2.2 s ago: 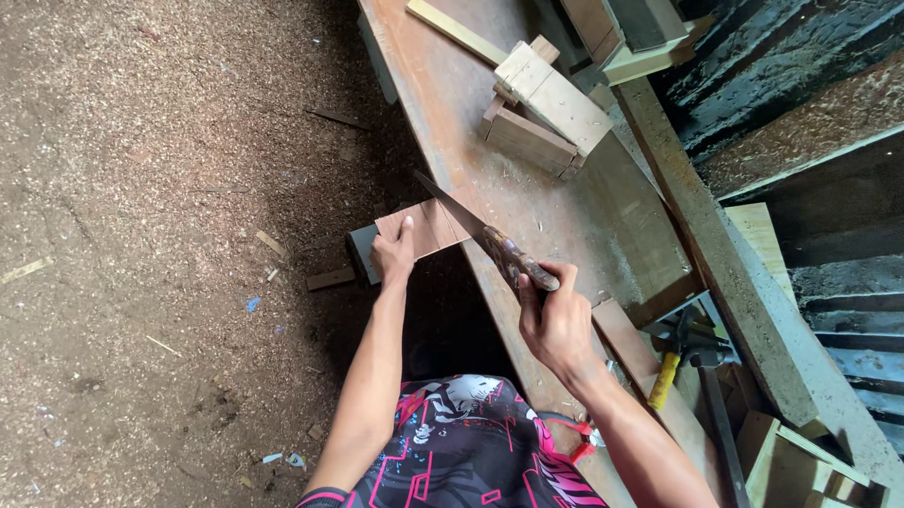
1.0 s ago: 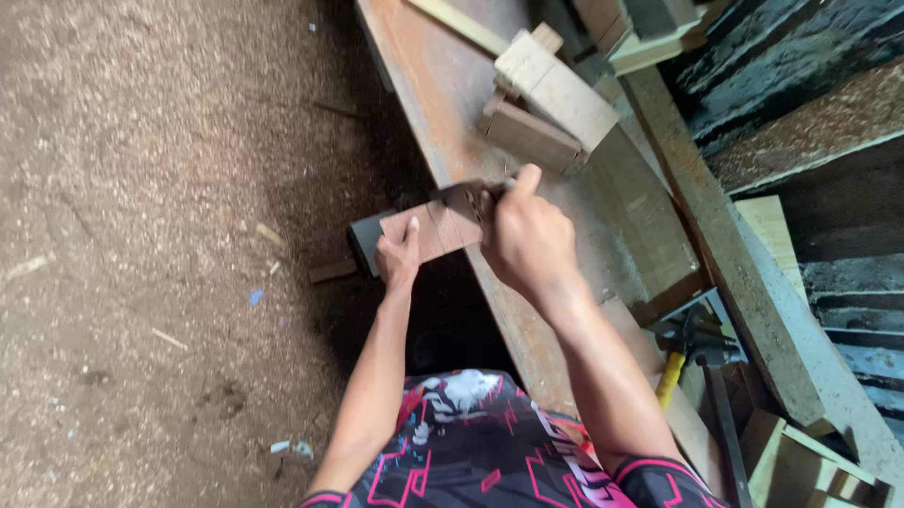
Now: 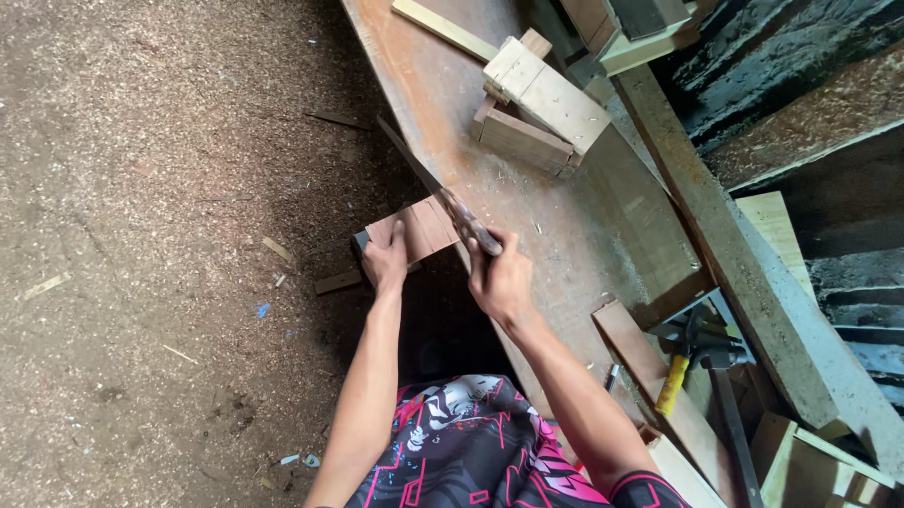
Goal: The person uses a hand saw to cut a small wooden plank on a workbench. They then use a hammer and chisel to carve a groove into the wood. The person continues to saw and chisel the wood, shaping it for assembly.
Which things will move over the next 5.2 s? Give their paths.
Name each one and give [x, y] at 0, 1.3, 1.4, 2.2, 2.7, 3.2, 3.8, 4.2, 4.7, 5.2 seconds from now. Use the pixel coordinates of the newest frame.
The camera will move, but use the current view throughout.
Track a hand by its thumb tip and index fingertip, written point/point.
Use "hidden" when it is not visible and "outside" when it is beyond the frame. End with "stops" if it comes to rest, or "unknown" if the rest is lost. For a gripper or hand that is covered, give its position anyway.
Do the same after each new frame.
hand saw: [441, 193] [468, 247] [470, 247] [459, 200] [440, 206] [450, 195] [476, 239] [475, 243] [515, 276] [627, 314]
small reddish wooden plank: [421, 229] [424, 228] [425, 228] [432, 232] [427, 238] [426, 229] [424, 225] [426, 227] [463, 251] [529, 316]
left hand: [400, 221]/[392, 241] [403, 222]/[398, 246] [405, 222]/[395, 247] [413, 227]/[399, 249] [408, 223]/[405, 252] [406, 218]/[400, 243] [404, 217]/[394, 238] [405, 220]/[400, 245] [441, 237]/[430, 238] [529, 272]/[505, 281]
right hand: [474, 243]/[495, 230] [513, 301]/[540, 287] [513, 298]/[541, 285] [480, 192]/[505, 192] [467, 247]/[485, 237] [487, 252]/[507, 242] [521, 298]/[548, 286] [520, 299]/[548, 288] [532, 347]/[557, 329] [590, 409]/[602, 382]

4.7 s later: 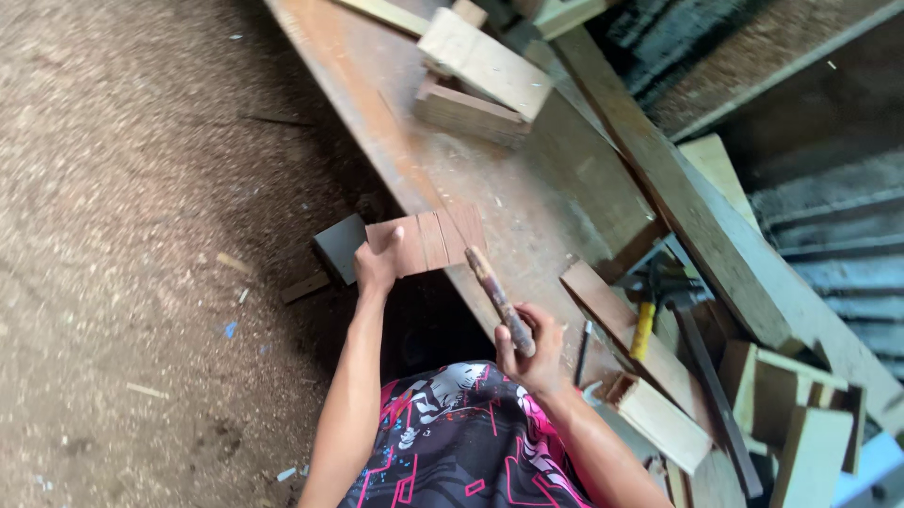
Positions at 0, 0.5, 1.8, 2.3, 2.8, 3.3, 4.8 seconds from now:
hand saw: [472, 258] [586, 278] [607, 292] stops
small reddish wooden plank: [427, 240] [501, 294] [533, 331] [533, 331] [533, 331] [533, 331] [516, 332]
metal triangular speed square: [664, 261] [664, 261] [620, 266] [601, 255] [531, 193] [561, 181] [561, 181]
yellow-handled chisel: [647, 308] [647, 308] [635, 303] [626, 306] [658, 371] [695, 377] [695, 377]
left hand: [400, 229]/[391, 232] [494, 251]/[473, 263] [625, 271]/[610, 263] [617, 261]/[605, 255] [581, 195]/[563, 192] [690, 279]/[664, 283] [573, 359]/[579, 346]
right hand: [501, 325]/[523, 304] [566, 375]/[575, 347] [646, 319]/[650, 331] [641, 332]/[632, 342] [674, 386]/[665, 396] [668, 360]/[669, 362] [671, 348]/[675, 342]

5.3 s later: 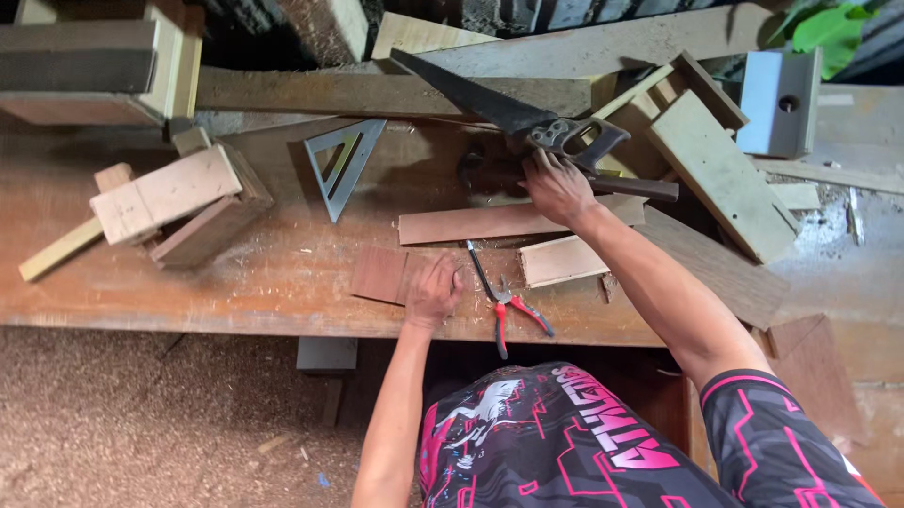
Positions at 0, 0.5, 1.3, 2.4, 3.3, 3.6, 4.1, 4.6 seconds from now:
small reddish wooden plank: [400, 278] [438, 246] [404, 254] [387, 269] [382, 270] [382, 269] stops
claw hammer with dark handle: [551, 179] [501, 188] [503, 255] [458, 256] [449, 266] [443, 275] [426, 289] [420, 291]
left hand: [456, 276]/[454, 265] [455, 262]/[449, 265] [458, 270]/[451, 266] [367, 292]/[368, 303] [382, 292]/[379, 291] [384, 292]/[381, 291] stops
right hand: [521, 187]/[530, 170] [512, 200]/[515, 202] [502, 264]/[512, 269] [460, 267]/[471, 265] [450, 278]/[463, 275] [444, 286]/[455, 279] [425, 298]/[430, 287] [422, 303]/[427, 291]

